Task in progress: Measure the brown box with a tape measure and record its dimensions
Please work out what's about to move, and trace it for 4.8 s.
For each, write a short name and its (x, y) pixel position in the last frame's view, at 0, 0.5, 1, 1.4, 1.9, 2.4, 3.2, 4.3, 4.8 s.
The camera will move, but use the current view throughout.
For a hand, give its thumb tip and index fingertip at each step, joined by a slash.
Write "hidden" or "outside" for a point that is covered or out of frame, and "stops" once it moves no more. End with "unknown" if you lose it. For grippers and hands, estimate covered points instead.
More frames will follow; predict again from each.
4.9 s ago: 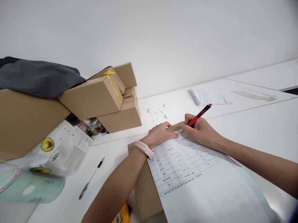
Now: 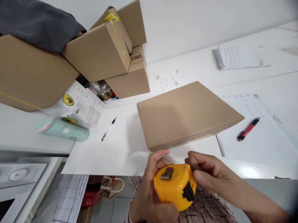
yellow tape measure: (174, 186) (105, 133) (112, 126) (120, 123) (120, 122) (114, 125) (121, 167) hidden hidden
left hand: outside/(165, 153) (97, 130)/(104, 121) (104, 122)/(112, 117) (114, 117)/(121, 113) (115, 117)/(121, 112) (107, 120)/(115, 114) (119, 178)/(111, 140) unknown
right hand: (197, 171)/(203, 178) (223, 83)/(235, 92) (205, 89)/(202, 102) (196, 88)/(190, 88) (194, 90)/(188, 81) (191, 92)/(186, 83) (198, 96)/(200, 101) (157, 97)/(167, 100) unknown

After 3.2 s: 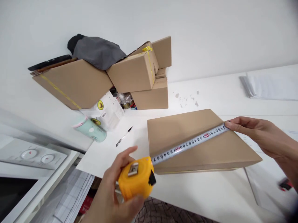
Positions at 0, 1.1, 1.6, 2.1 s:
brown cardboard box: (193, 140) (193, 140) (193, 140) (213, 154)
yellow tape measure: (137, 178) hidden hidden (144, 173)
right hand: (225, 124)/(227, 128) (180, 116)/(189, 121) unknown

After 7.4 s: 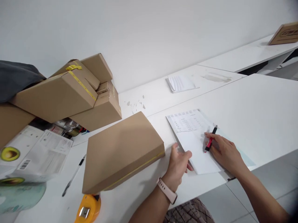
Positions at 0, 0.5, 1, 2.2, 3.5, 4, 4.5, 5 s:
red and black pen: (211, 139) (179, 141) (132, 145) (145, 117) (141, 108) stops
printed paper form: (203, 141) (180, 150) (135, 180) (143, 162) stops
left hand: (191, 152)/(183, 145) (166, 215)/(172, 212) outside/(102, 215) (132, 126)/(133, 119) stops

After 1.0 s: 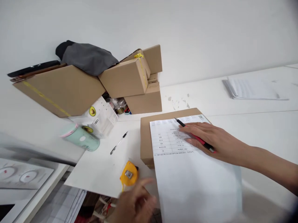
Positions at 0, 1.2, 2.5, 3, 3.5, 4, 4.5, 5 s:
red and black pen: (196, 136) (223, 109) (213, 100) stops
printed paper form: (196, 170) (194, 157) stops
left hand: (155, 193)/(154, 183) (190, 117)/(187, 112) stops
right hand: (189, 139)/(179, 132) (201, 103)/(199, 106) (194, 109)/(204, 113) stops

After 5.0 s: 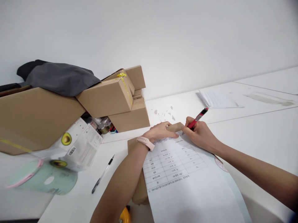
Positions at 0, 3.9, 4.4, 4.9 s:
yellow tape measure: (125, 216) hidden hidden outside
red and black pen: (197, 119) outside stops
printed paper form: (190, 181) (289, 191) stops
right hand: (183, 128)/(191, 130) outside (227, 127)/(213, 119) outside

